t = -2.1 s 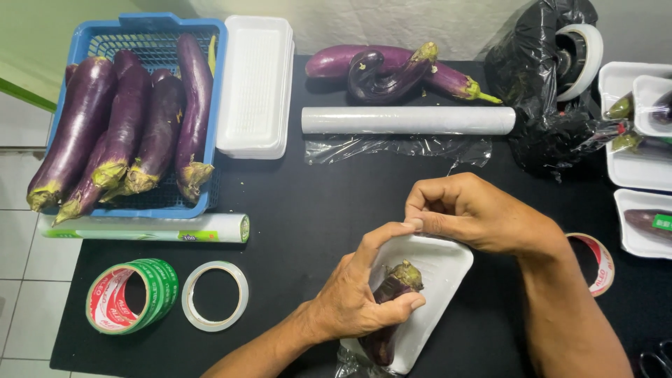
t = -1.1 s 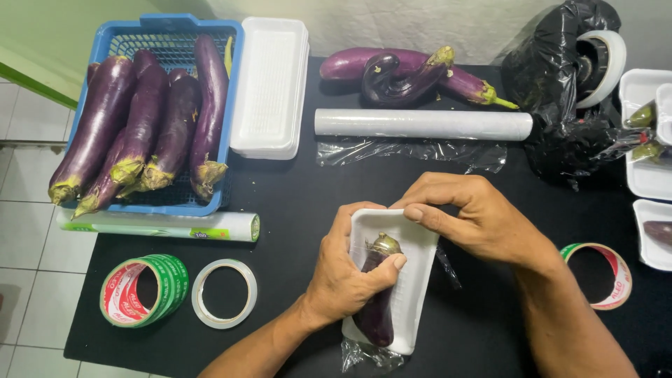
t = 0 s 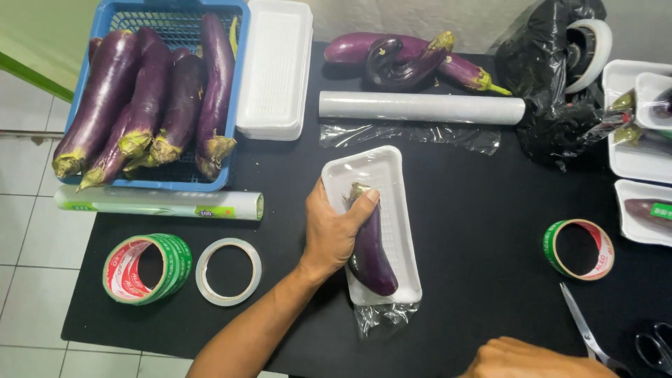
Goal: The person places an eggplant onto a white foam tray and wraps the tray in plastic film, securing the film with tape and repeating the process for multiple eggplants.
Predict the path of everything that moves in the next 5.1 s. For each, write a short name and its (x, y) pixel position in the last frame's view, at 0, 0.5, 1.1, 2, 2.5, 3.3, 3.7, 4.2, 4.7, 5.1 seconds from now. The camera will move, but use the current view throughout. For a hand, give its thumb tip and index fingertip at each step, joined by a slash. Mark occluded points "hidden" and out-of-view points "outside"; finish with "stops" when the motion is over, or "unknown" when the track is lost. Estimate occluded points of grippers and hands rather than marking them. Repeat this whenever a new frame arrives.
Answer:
white foam tray with eggplant in plastic film: (372, 227) (393, 254) (387, 202) (401, 260) (412, 262) (406, 260) (425, 275) (410, 276) (392, 264) (379, 252)
left hand: (381, 191)/(360, 183) (362, 194)/(387, 201) (298, 179)/(327, 193) (383, 236)/(436, 231) (396, 238)/(432, 226) (398, 233)/(404, 197) (449, 306)/(417, 209) (432, 293)/(386, 190) (415, 271)/(390, 208) (377, 218)/(377, 201)
right hand: (454, 315)/(459, 317) (417, 169)/(408, 186) (420, 187)/(397, 190) (480, 176)/(468, 167) (451, 174)/(452, 187) (430, 191)/(440, 197) (414, 202)/(423, 213) (396, 211)/(400, 225) (406, 183)/(395, 199) (406, 171)/(386, 198)

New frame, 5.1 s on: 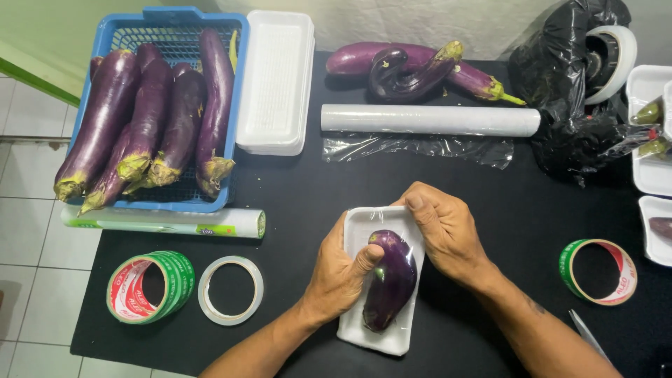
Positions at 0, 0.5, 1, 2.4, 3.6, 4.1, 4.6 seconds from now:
white foam tray with eggplant in plastic film: (382, 279) (381, 280) (378, 283) (395, 212) (395, 230) (413, 238) (413, 237)
left hand: (379, 248)/(381, 223) (351, 227)/(375, 199) (346, 213)/(377, 227) (335, 204)/(344, 195) (396, 249)/(385, 198) (350, 219)/(361, 186) (364, 224)/(362, 183)
right hand: (411, 195)/(391, 220) (409, 192)/(417, 228) (403, 191)/(425, 226) (397, 257)/(407, 174) (404, 274)/(400, 208) outside (658, 145)/(655, 143)

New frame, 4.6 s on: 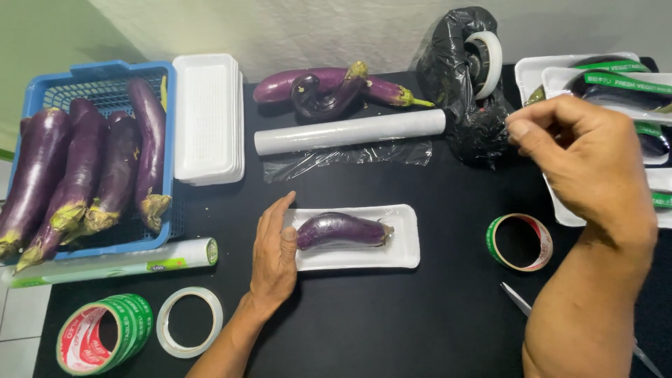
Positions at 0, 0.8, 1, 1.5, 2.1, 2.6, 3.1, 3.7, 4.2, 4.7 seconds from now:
white foam tray with eggplant in plastic film: (351, 237) (350, 246) (350, 250) (355, 309) (368, 265) (368, 262) (368, 262) (368, 262) (368, 262) (367, 271)
left hand: (288, 231)/(293, 195) (303, 270)/(300, 222) (314, 288)/(301, 224) (323, 366)/(312, 280) (350, 296)/(340, 230) (422, 215)/(414, 178) (481, 144)/(477, 118) (515, 117)/(484, 106) (345, 221)/(338, 176) (325, 310)/(302, 214)
right hand: (512, 125)/(511, 123) (375, 253)/(363, 242) (376, 281)/(361, 239) (384, 338)/(371, 271) (381, 304)/(387, 244) (526, 101)/(515, 103) (522, 86)/(521, 106) (514, 132)/(517, 141) (461, 241)/(473, 255) (324, 249)/(336, 261)

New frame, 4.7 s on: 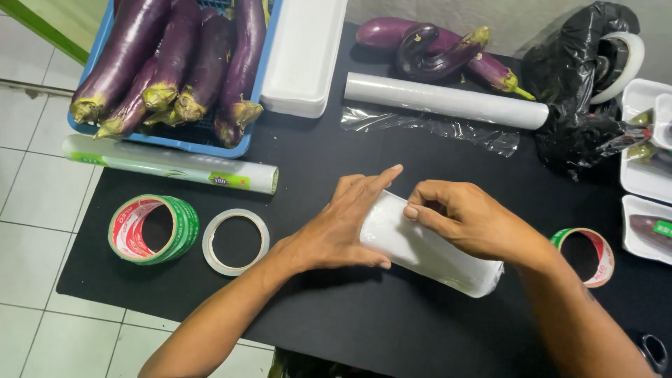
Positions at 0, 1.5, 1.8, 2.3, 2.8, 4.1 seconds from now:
white foam tray with eggplant in plastic film: (428, 245) (440, 250) (440, 250) (440, 250) (431, 250) (432, 258)
left hand: (389, 269)/(395, 168) (598, 148)/(597, 117) (591, 146)/(587, 120) (644, 132)/(600, 124) (386, 266)/(406, 173) (393, 243)/(405, 172)
right hand: (411, 208)/(416, 224) (632, 108)/(628, 114) (619, 141)/(617, 148) (622, 150)/(619, 154) (474, 237)/(477, 253) (556, 203)/(548, 202)

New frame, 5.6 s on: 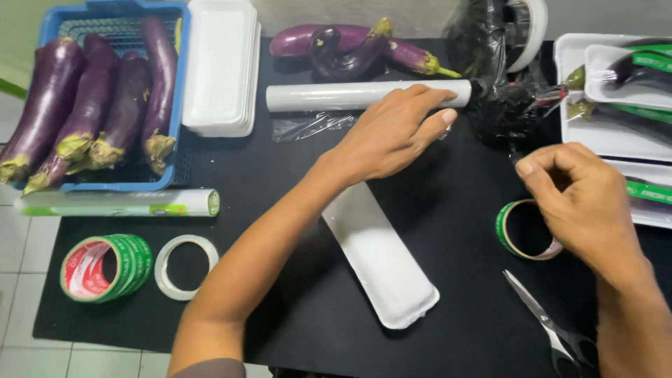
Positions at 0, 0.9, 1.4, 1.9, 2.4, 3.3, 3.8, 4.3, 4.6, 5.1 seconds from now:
left hand: (449, 115)/(453, 99) (361, 258)/(328, 182) (338, 209)/(339, 183) (520, 127)/(518, 82) (536, 97)/(512, 99) (345, 161)/(356, 159) (351, 176)/(362, 176) (372, 161)/(377, 157) (499, 127)/(500, 88) (540, 91)/(507, 103)
right hand: (525, 164)/(524, 174) (337, 209)/(353, 214) (413, 211)/(411, 210) (544, 75)/(533, 89) (539, 110)/(535, 128) (405, 234)/(410, 245) (351, 227)/(370, 233) (450, 179)/(453, 190) (544, 68)/(529, 83) (537, 112)/(535, 128)

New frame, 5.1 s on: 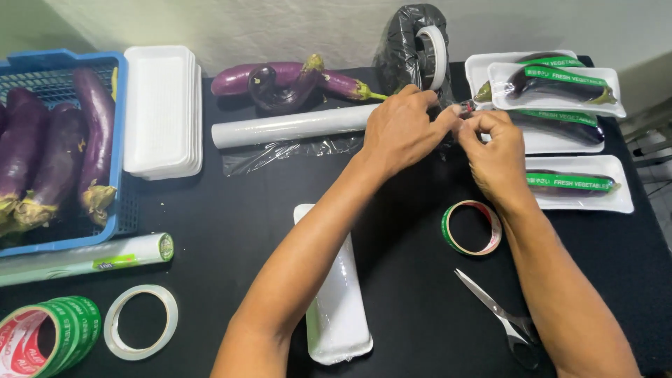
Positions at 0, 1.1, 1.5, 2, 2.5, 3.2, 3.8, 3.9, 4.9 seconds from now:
white foam tray with eggplant in plastic film: (335, 286) (338, 281) (335, 285) (335, 285) (335, 285) (335, 285) (337, 281) (336, 281) (326, 275)
left hand: (456, 107)/(433, 119) (343, 229)/(343, 199) (336, 232)/(330, 188) (402, 162)/(394, 124) (451, 114)/(431, 112) (460, 104)/(431, 111) (345, 236)/(336, 200) (346, 238)/(337, 205) (304, 291)/(294, 239)
right hand: (460, 124)/(460, 138) (323, 291)/(354, 297) (377, 290)/(393, 288) (446, 90)/(443, 104) (455, 123)/(457, 133) (466, 125)/(463, 134) (333, 332)/(355, 334) (319, 342)/(342, 342) (338, 325)/(351, 331)

